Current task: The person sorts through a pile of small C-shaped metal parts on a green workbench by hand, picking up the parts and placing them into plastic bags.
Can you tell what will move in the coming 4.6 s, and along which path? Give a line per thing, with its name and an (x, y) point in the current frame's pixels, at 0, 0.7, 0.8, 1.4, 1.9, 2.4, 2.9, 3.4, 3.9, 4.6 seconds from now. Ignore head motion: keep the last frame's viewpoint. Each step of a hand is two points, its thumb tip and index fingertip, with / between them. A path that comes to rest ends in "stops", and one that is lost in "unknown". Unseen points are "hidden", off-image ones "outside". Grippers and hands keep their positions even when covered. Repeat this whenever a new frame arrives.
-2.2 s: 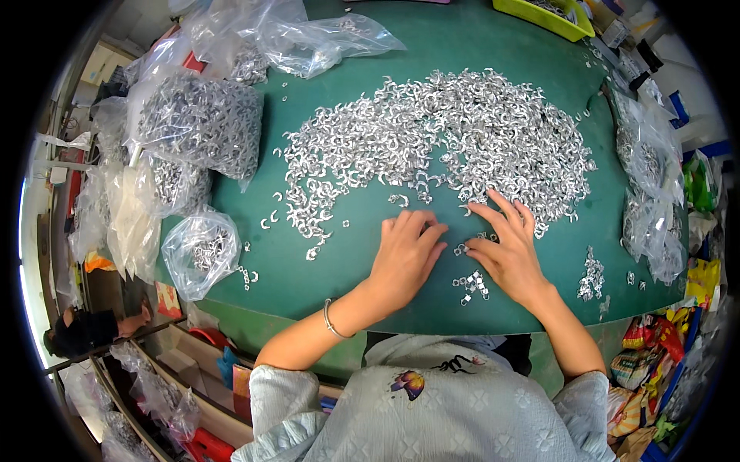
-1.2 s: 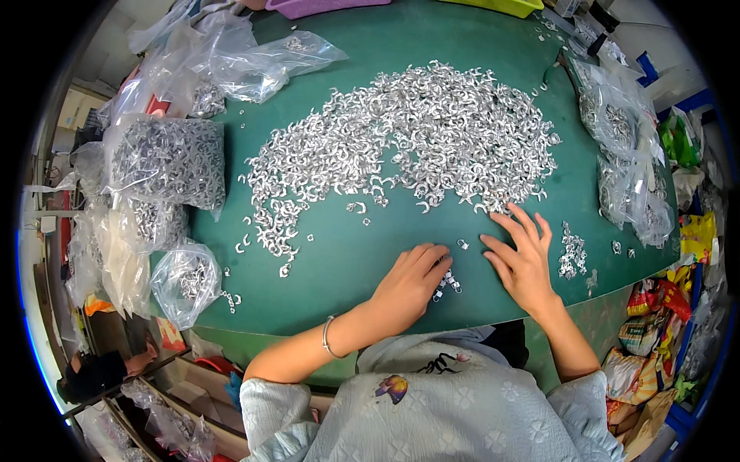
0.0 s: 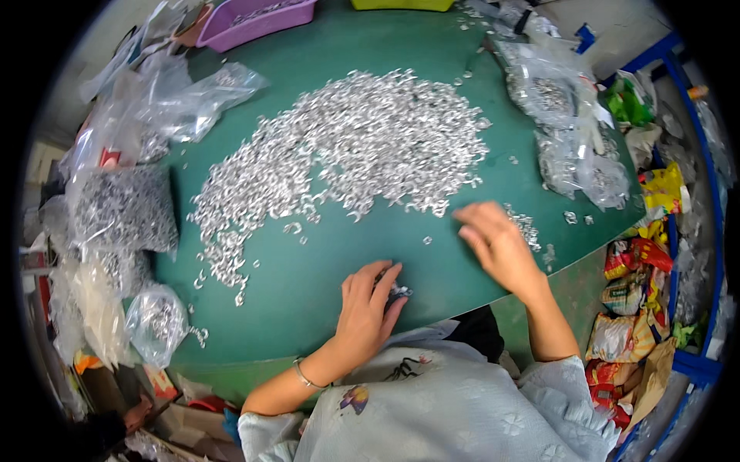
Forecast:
cluster of tiny metal rings: (199, 335) (199, 335) (199, 335) (199, 335) (199, 335) (199, 335) (199, 335) (226, 330) (222, 328) hidden
left hand: (398, 300)/(398, 270) (411, 300)/(410, 281) (410, 300)/(410, 284) (308, 267)/(298, 240) (322, 295)/(312, 270) (321, 294)/(308, 274) (270, 321)/(259, 310) (212, 337)/(199, 319) (247, 318)/(218, 309) (214, 326)/(207, 322)
right hand: (467, 230)/(465, 214) (411, 246)/(406, 232) (417, 246)/(414, 235) (349, 251)/(341, 241) (340, 246)/(322, 228) (295, 264)/(276, 251) (303, 338)/(268, 307) (242, 339)/(217, 317) (236, 311)/(212, 295) (285, 338)/(253, 311)

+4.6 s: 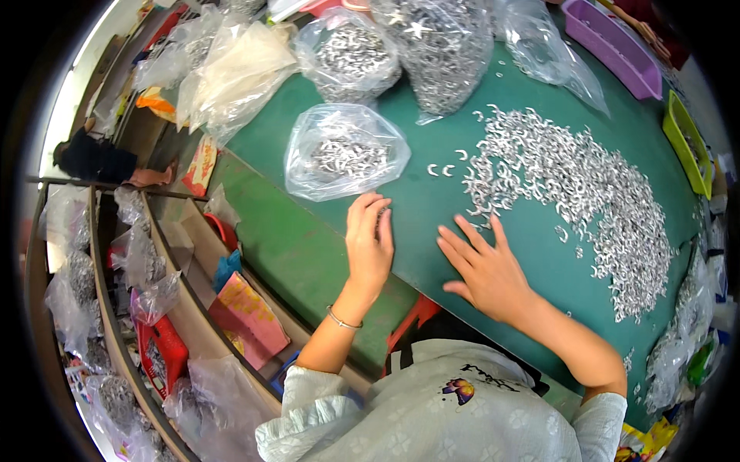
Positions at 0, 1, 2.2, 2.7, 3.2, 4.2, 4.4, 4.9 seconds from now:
left hand: (383, 211)/(384, 202) (480, 251)/(491, 235) (567, 277)/(583, 270) (584, 294)/(592, 276) outside (533, 250)/(549, 245) (540, 255)/(562, 243) (546, 313)/(567, 300)
right hand: (444, 288)/(443, 241) (624, 337)/(643, 325) (585, 293)/(594, 291) (598, 287)/(599, 287) (600, 286)/(603, 274) (591, 304)/(609, 282) (561, 318)/(583, 285) (577, 293)/(590, 266)

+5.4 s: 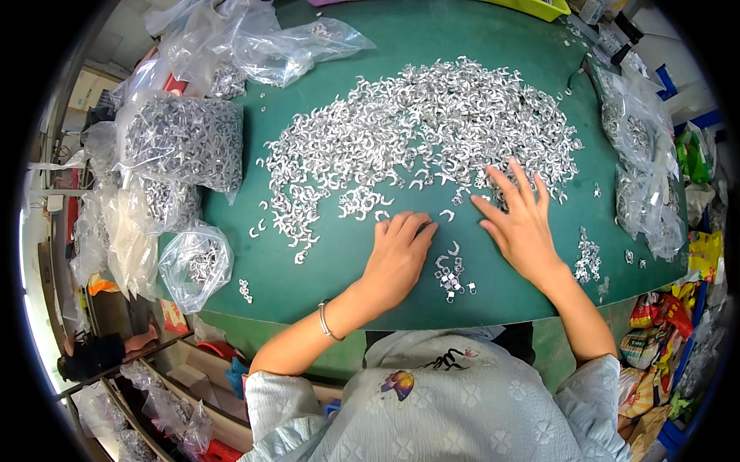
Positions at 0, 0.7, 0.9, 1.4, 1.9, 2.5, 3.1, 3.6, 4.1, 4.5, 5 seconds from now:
cluster of square metal parts: (452, 278) (452, 278) (452, 278) (452, 278) (452, 278) (452, 278) (452, 278) (452, 278) (452, 278) (461, 290) (528, 261)
left hand: (426, 244)/(437, 222) (415, 258)/(422, 239) (415, 261)/(421, 237) (393, 276)/(399, 258) (437, 266)/(444, 254) (439, 289)/(448, 275) (343, 302)/(335, 287) (350, 305)/(357, 287) (259, 275)/(255, 264) (405, 287)/(414, 270) (424, 293)/(431, 278)
right hand: (483, 226)/(473, 204) (449, 248)/(449, 244) (436, 255)/(436, 248) (469, 274)/(465, 260) (472, 270)/(468, 253) (465, 268)/(458, 254) (368, 300)/(362, 294) (436, 236)/(423, 222) (444, 252)/(435, 239) (462, 306)/(449, 291) (512, 277)/(536, 247)

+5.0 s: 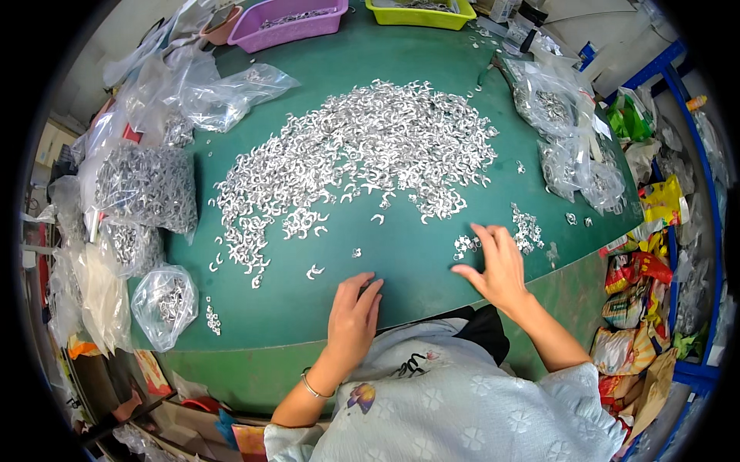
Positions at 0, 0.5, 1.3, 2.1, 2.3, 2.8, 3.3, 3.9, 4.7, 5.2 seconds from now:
cluster of square metal parts: (466, 246) (482, 222) (520, 165) stops
handful of small metal parts: (526, 230) (526, 230) (526, 230) (515, 254) (495, 278) (478, 304) (566, 228) (592, 174) hidden hidden
small clear bag of metal parts: (600, 185) (600, 185) (600, 185) (600, 185) (600, 185) (600, 185) (585, 180) (591, 183) (585, 183) (597, 177)
left hand: (375, 297)/(378, 281) (376, 296)/(379, 279) (403, 309)/(411, 295) (498, 269)/(523, 278) (483, 267)/(509, 272) (472, 281)/(484, 289) (571, 206)/(578, 218) (588, 149)/(590, 154) (564, 158)/(567, 153) (587, 150)/(580, 146)
right hand: (457, 265)/(472, 232) (469, 223)/(479, 221) (518, 174)/(523, 168) (500, 264)/(492, 234) (495, 299)/(487, 268) (501, 304)/(502, 282) (599, 183)/(605, 178) (601, 181)/(601, 174) (559, 245)/(567, 238) (606, 182)/(613, 179)

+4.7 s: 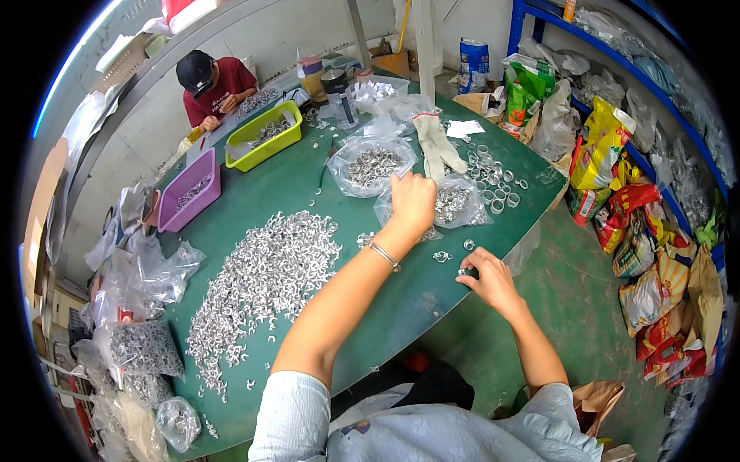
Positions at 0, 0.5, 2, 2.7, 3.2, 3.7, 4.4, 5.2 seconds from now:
small clear bag of metal parts: (457, 204) (455, 194) (437, 202) stops
left hand: (424, 197)/(423, 190) (438, 173)/(431, 174) (345, 241)/(348, 228) (293, 377)/(278, 364) (287, 389)/(277, 383) (274, 400)/(267, 394) (375, 378)/(393, 378) (354, 341)/(374, 329)
right hand: (460, 280)/(466, 268) (463, 193)/(469, 184) (385, 261)/(380, 248) (309, 336)/(292, 311) (315, 345)/(296, 333) (396, 327)/(390, 319) (385, 379)/(378, 369) (423, 252)/(421, 244)

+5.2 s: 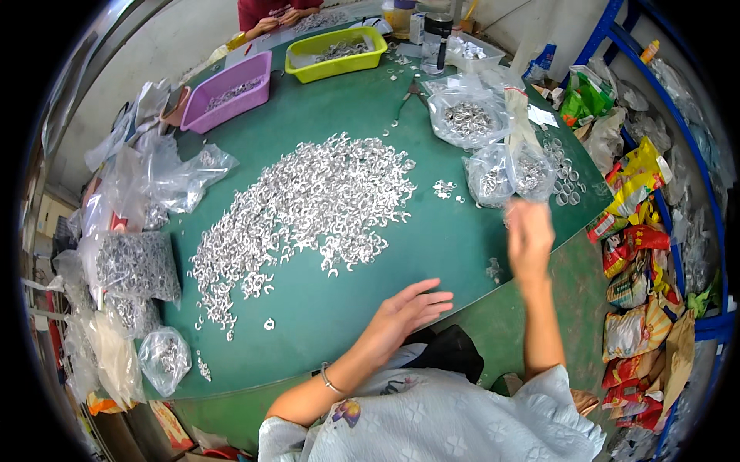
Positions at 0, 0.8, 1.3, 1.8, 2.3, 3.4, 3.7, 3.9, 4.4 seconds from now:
left hand: (420, 292)/(437, 283) (320, 305)/(315, 283) (306, 281)/(301, 266) (351, 310)/(345, 293) (342, 322)/(337, 300) (324, 261)/(321, 250) (338, 265)/(339, 245) (329, 285)/(330, 267) (382, 328)/(384, 301)
right hand: (508, 219)/(509, 212) (380, 290)/(366, 271) (365, 293)/(353, 279) (387, 294)/(379, 277) (376, 316)/(364, 298) (373, 285)/(359, 257) (370, 290)/(358, 252) (394, 314)/(378, 272) (407, 281)/(395, 251)

